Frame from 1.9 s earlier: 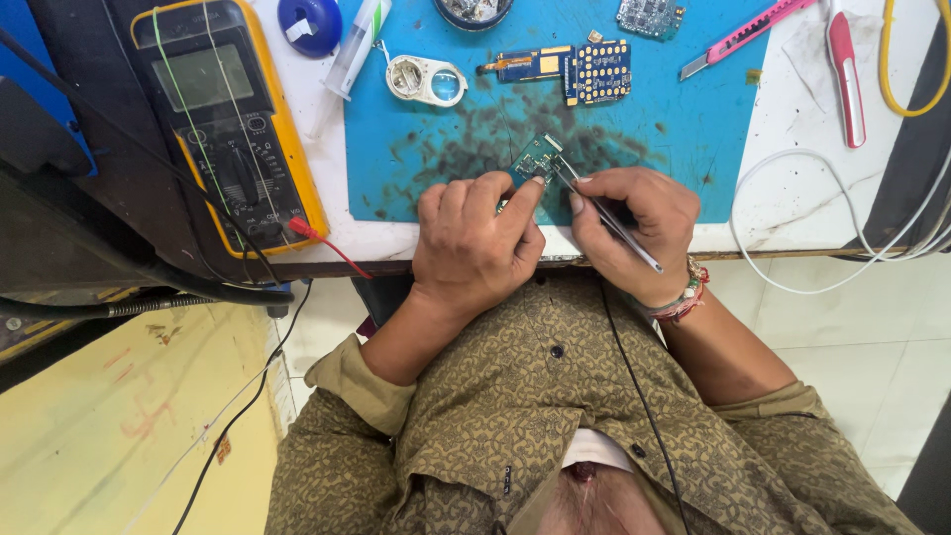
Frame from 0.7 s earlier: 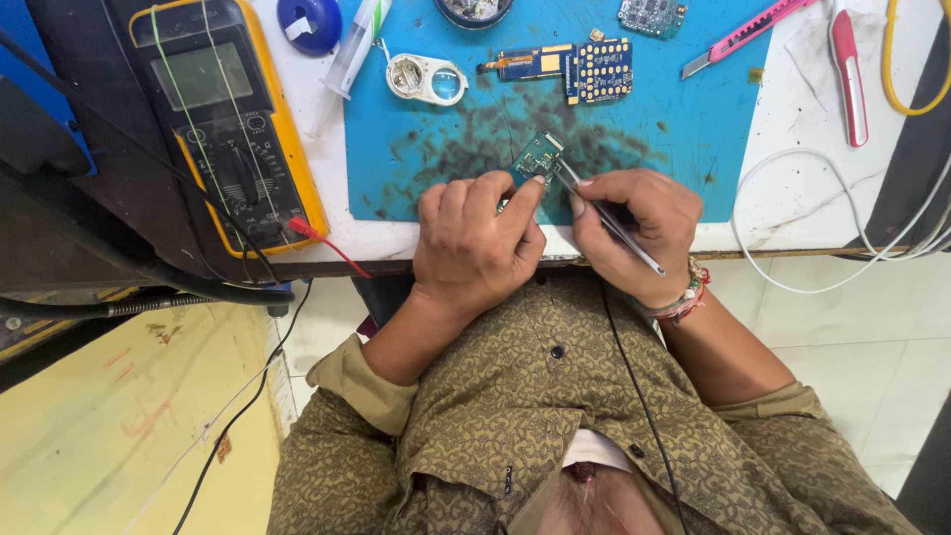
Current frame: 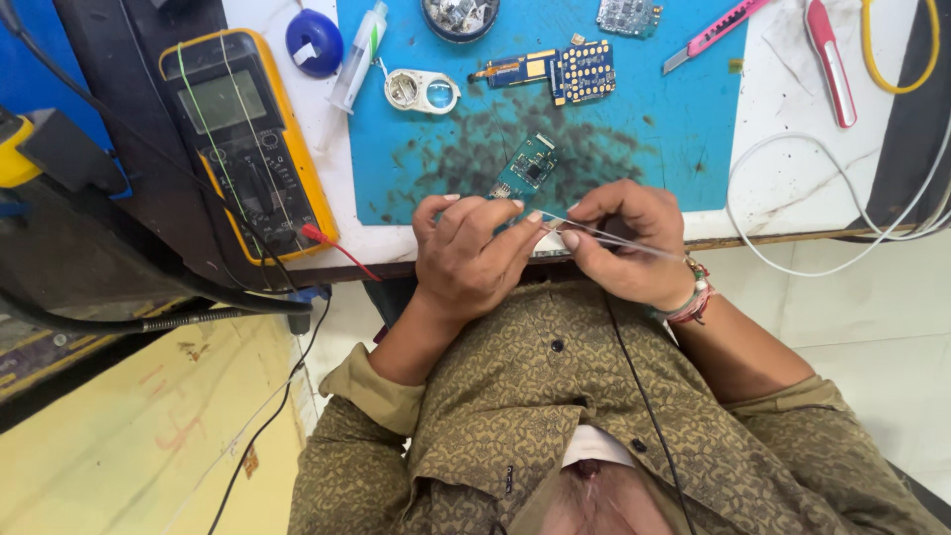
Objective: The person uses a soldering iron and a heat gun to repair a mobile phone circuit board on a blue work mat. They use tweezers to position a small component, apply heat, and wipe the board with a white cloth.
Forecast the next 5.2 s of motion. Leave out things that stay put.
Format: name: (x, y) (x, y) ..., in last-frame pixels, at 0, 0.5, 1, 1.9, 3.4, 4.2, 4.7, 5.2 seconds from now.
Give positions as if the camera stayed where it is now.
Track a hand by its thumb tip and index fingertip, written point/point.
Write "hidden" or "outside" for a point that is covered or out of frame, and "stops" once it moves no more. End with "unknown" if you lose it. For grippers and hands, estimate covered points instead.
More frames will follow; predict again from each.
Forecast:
metal tweezers: (606, 236) (757, 148) (838, 116) (693, 288) (609, 232) (614, 229) (613, 225) (615, 287)
small white cloth: hidden hidden (788, 38) (566, 228) (553, 183) (554, 183) (552, 186) (538, 273)
left hand: (537, 231)/(537, 218) (544, 238)/(516, 241) (538, 232)/(521, 230) (562, 244)/(580, 202) (530, 219)/(527, 192) (527, 217)/(526, 191) (527, 216)/(526, 192) (538, 284)/(509, 207)
right hand: (569, 235)/(577, 220) (722, 120)/(740, 106) (808, 92)/(816, 74) (623, 254)/(632, 236) (576, 209)/(566, 193) (577, 207)/(572, 190) (582, 208)/(576, 191) (584, 291)/(579, 269)

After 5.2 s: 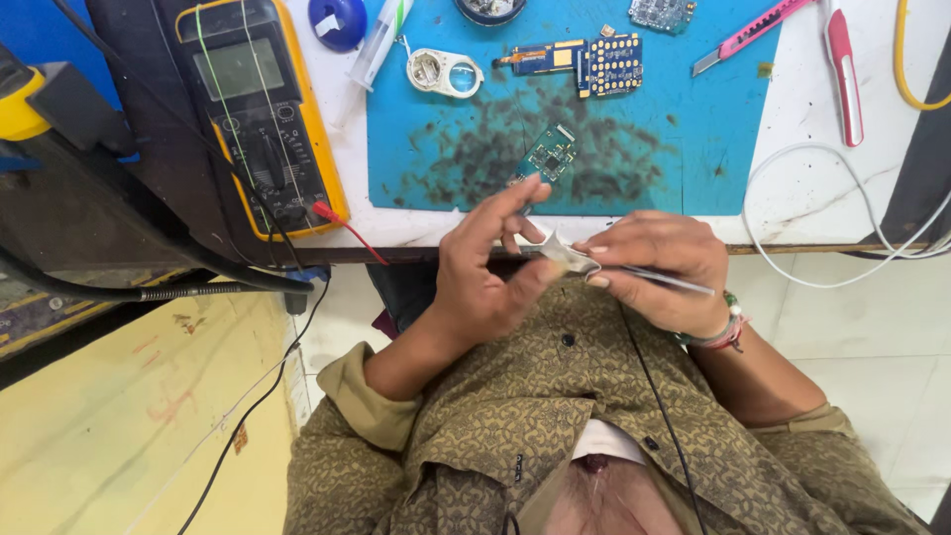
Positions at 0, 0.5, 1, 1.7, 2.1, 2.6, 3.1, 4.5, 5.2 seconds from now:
metal tweezers: (636, 272) (685, 256) (653, 260) (674, 268) (705, 258) (633, 245) (636, 249) hidden (629, 273)
small white cloth: (559, 253) (545, 220) (549, 208) (549, 214) (613, 242) (607, 242) (602, 246) (599, 273) (608, 225)
left hand: (559, 263)/(535, 182) (510, 190)/(538, 173) (506, 178)/(538, 162) (525, 205)/(529, 152) (592, 251)/(596, 239) (587, 248)/(588, 238) (597, 258)/(588, 240) (609, 320)/(589, 267) (648, 336)/(644, 296)
right hand: (603, 275)/(600, 252) (635, 257)/(657, 225) (617, 253)/(628, 231) (631, 252)/(638, 242) (667, 265)/(673, 233) (633, 230)/(625, 217) (620, 245)/(633, 233) (619, 284)/(592, 248) (598, 211)/(603, 188)

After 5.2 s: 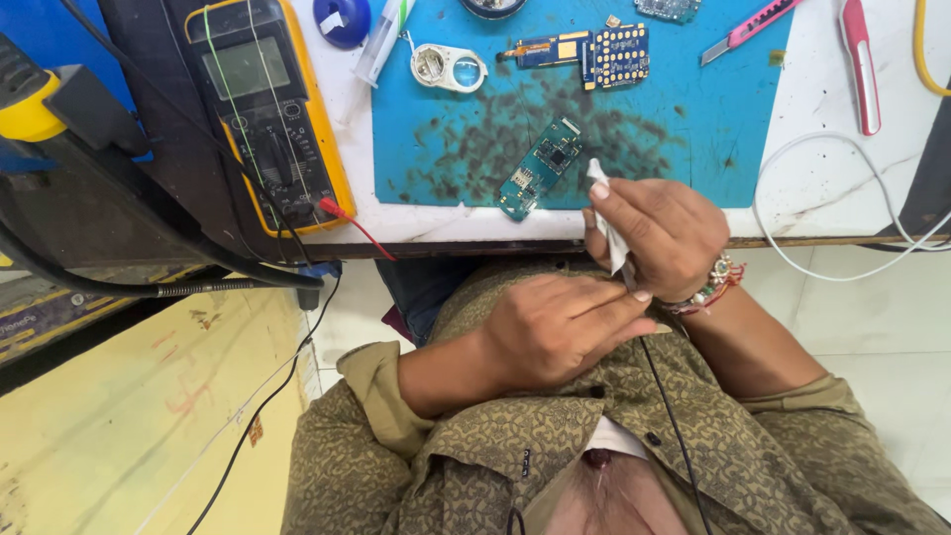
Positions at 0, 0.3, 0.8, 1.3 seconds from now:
metal tweezers: (630, 270) (686, 183) (643, 193) (629, 216)
small white cloth: (608, 223) (651, 167) (610, 176) (600, 192)
left hand: (648, 334)/(644, 294) (575, 227)/(564, 195) (553, 191)/(552, 162) (552, 191)/(552, 161)
right hand: (598, 209)/(603, 186) (624, 161)/(625, 152) (585, 170)/(586, 155) (594, 192)/(579, 163)

